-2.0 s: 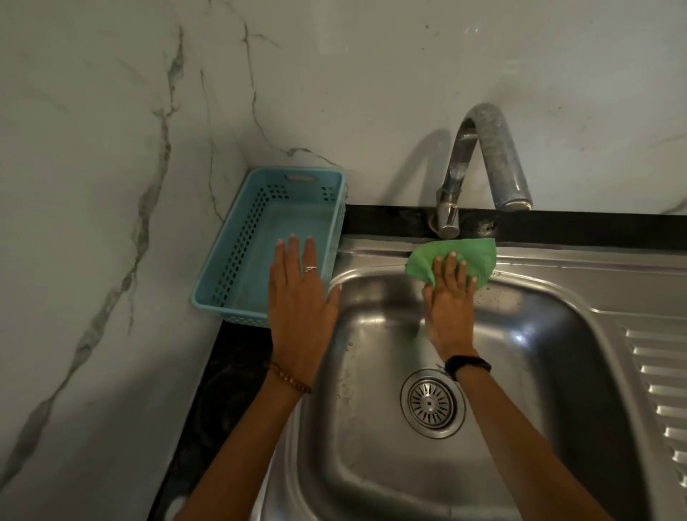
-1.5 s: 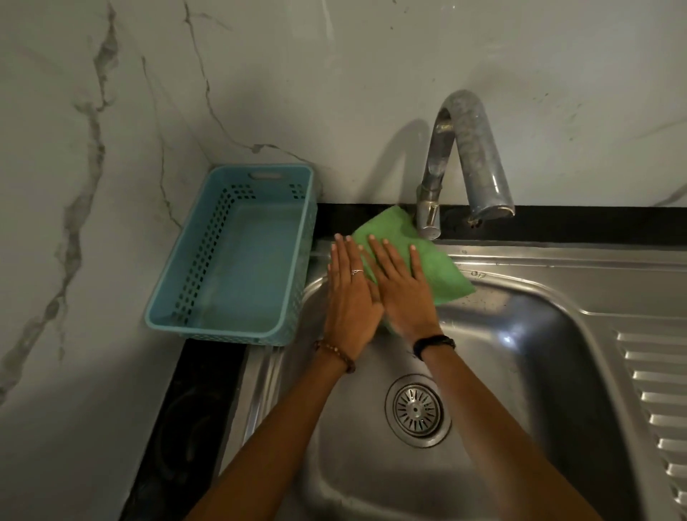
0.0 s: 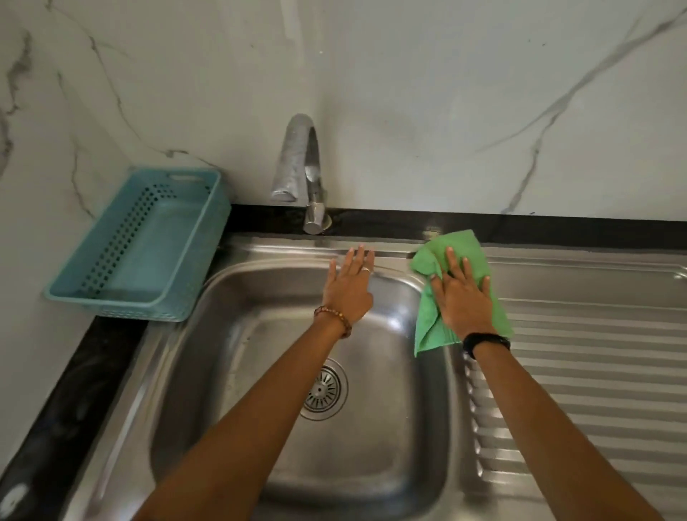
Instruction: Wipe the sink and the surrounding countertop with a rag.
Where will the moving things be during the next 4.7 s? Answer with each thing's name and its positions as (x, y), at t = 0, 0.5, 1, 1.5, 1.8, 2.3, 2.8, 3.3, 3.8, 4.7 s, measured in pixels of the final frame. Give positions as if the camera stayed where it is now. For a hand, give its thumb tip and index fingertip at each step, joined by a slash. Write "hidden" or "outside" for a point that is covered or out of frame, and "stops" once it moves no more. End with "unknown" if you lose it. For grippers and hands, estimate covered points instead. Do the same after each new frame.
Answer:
green cleaning rag: (457, 290) (440, 287) (510, 291) (545, 300) (460, 292) (648, 328) (524, 291) outside outside outside
left hand: (362, 287)/(368, 243) (363, 285)/(369, 242) (438, 296)/(422, 242) (447, 303)/(420, 249) (439, 322)/(398, 253) (492, 342)/(469, 269) (498, 344)/(461, 267) outside/(597, 288) outside/(597, 297) (635, 377)/(589, 296)
right hand: (436, 280)/(437, 264) (400, 275)/(406, 247) (485, 278)/(491, 250) (506, 281)/(519, 259) (425, 293)/(420, 265) (617, 314)/(615, 289) (490, 291)/(483, 265) (669, 296)/(658, 269) (668, 306)/(669, 281) (669, 292)/(680, 267)

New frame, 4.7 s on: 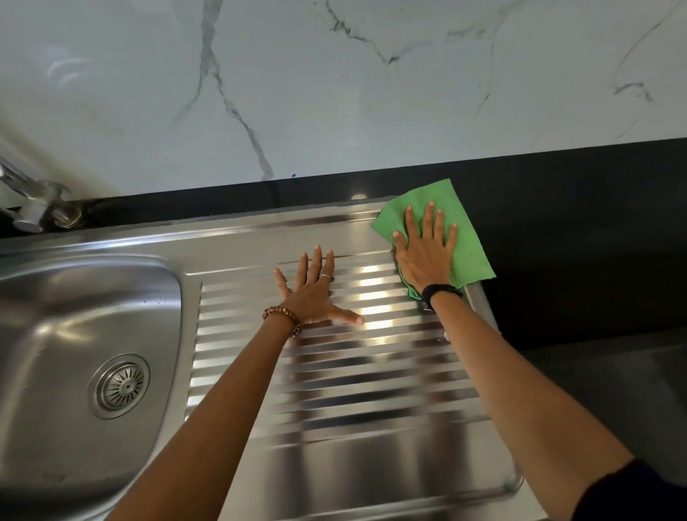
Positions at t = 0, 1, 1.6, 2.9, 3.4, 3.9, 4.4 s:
green cleaning rag: (433, 240) (435, 270) (224, 279) (431, 317) (427, 288) (313, 305) (211, 316)
left hand: (360, 319)/(333, 249) (262, 355)/(194, 314) (236, 372)/(158, 332) (304, 373)/(251, 313) (283, 384)/(234, 317) (219, 406)/(177, 355) (215, 400)/(170, 358)
right hand: (400, 234)/(414, 208) (399, 258)/(418, 237) (181, 293)/(191, 263) (386, 318)/(415, 279) (394, 277)/(417, 251) (285, 295)/(297, 268) (181, 323)/(174, 296)

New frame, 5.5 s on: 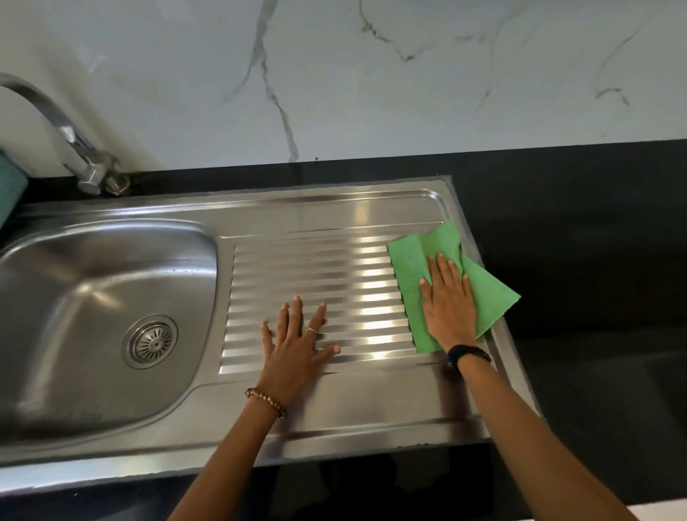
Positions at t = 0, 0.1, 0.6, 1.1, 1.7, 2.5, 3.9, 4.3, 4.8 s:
green cleaning rag: (448, 286) (445, 279) (301, 291) (251, 307) (448, 296) (366, 317) (461, 341) (318, 342) (230, 361)
left hand: (337, 345)/(314, 299) (324, 348)/(296, 297) (270, 367)/(211, 322) (271, 367)/(188, 331) (363, 383)/(318, 318) (271, 401)/(204, 343) (307, 399)/(269, 343) (257, 405)/(203, 344) (234, 433)/(171, 358)
right hand: (426, 281)/(435, 257) (422, 270)/(433, 249) (274, 290)/(279, 267) (227, 319)/(218, 295) (429, 292)/(430, 266) (335, 310)/(352, 280) (423, 334)/(436, 303) (282, 349)/(283, 313) (196, 381)/(188, 352)

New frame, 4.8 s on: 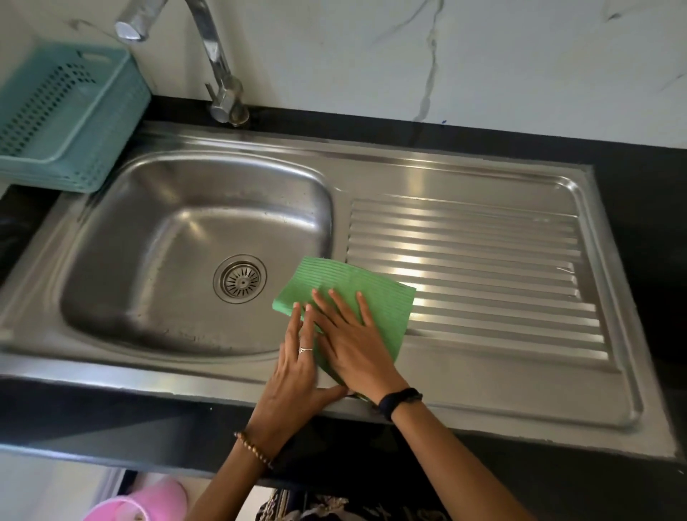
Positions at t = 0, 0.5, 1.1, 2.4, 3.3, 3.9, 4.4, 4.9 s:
green cleaning rag: (349, 317) (551, 349) (501, 355) (621, 419) (469, 379) (389, 379) (396, 393) (114, 375)
left hand: (358, 388)/(310, 305) (483, 408)/(469, 342) (399, 395)/(358, 337) (483, 428)/(469, 375) (310, 366)/(302, 331) (250, 357)/(258, 345) (164, 376)/(169, 352) (37, 340)/(62, 310)
right hand: (317, 330)/(307, 300) (531, 353)/(525, 316) (472, 361)/(460, 325) (598, 435)/(570, 402) (448, 432)/(424, 391) (378, 424)/(353, 391) (370, 433)/(342, 388) (84, 376)/(61, 351)

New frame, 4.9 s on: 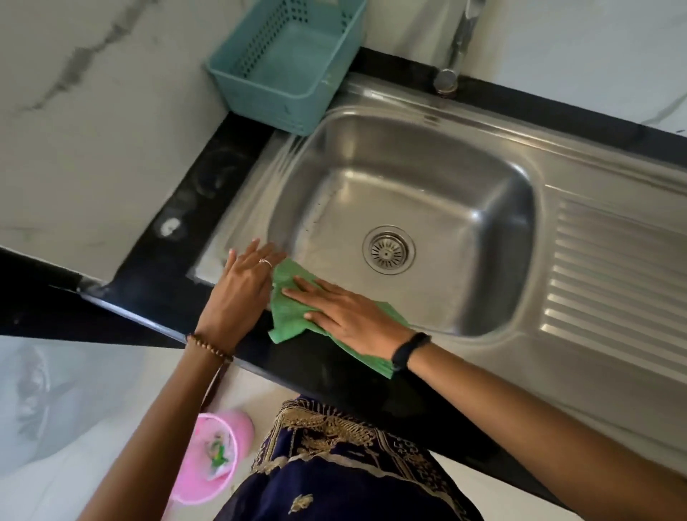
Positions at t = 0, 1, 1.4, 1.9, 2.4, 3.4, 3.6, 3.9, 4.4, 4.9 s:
green cleaning rag: (331, 319) (327, 317) (318, 306) (283, 185) (312, 171) (369, 315) (399, 331) (313, 291) (470, 331) (456, 333)
left hand: (267, 269)/(284, 245) (234, 228)/(249, 202) (261, 196)/(268, 176) (284, 170)/(284, 135) (286, 162)/(285, 133) (280, 269)/(302, 218) (277, 278)/(301, 221) (279, 278)/(292, 209) (372, 318)/(373, 294) (400, 315)/(385, 307)
right hand: (307, 313)/(287, 284) (289, 300)/(271, 282) (279, 283)/(270, 255) (294, 146)/(301, 150) (329, 136)/(321, 140) (352, 292)/(358, 304) (368, 301)/(376, 314) (288, 264)/(295, 266) (437, 319)/(448, 325) (432, 319)/(436, 327)

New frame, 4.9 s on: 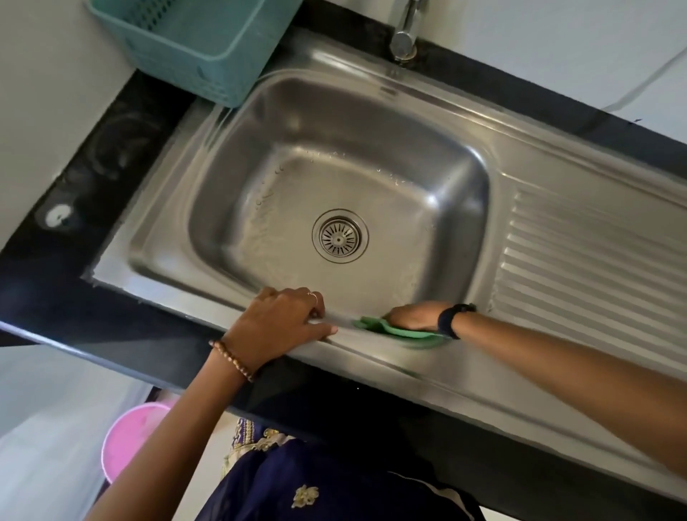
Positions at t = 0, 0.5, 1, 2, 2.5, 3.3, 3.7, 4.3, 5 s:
green cleaning rag: (403, 329) (439, 280) (454, 208) (456, 184) (363, 119) (364, 136) (383, 147) (331, 129) (238, 205)
left hand: (338, 320)/(324, 308) (417, 331)/(410, 324) (452, 271)/(447, 266) (492, 238)/(473, 222) (470, 224)/(453, 207) (267, 192)/(248, 132) (249, 197)/(225, 135) (202, 182)/(206, 147) (199, 161)/(213, 142)
right hand: (378, 316)/(384, 321) (420, 303)/(431, 300) (449, 221)/(446, 222) (479, 181)/(464, 182) (368, 120)/(354, 127) (368, 135)/(356, 141) (383, 160)/(365, 152) (318, 131)/(322, 121) (236, 207)/(231, 204)

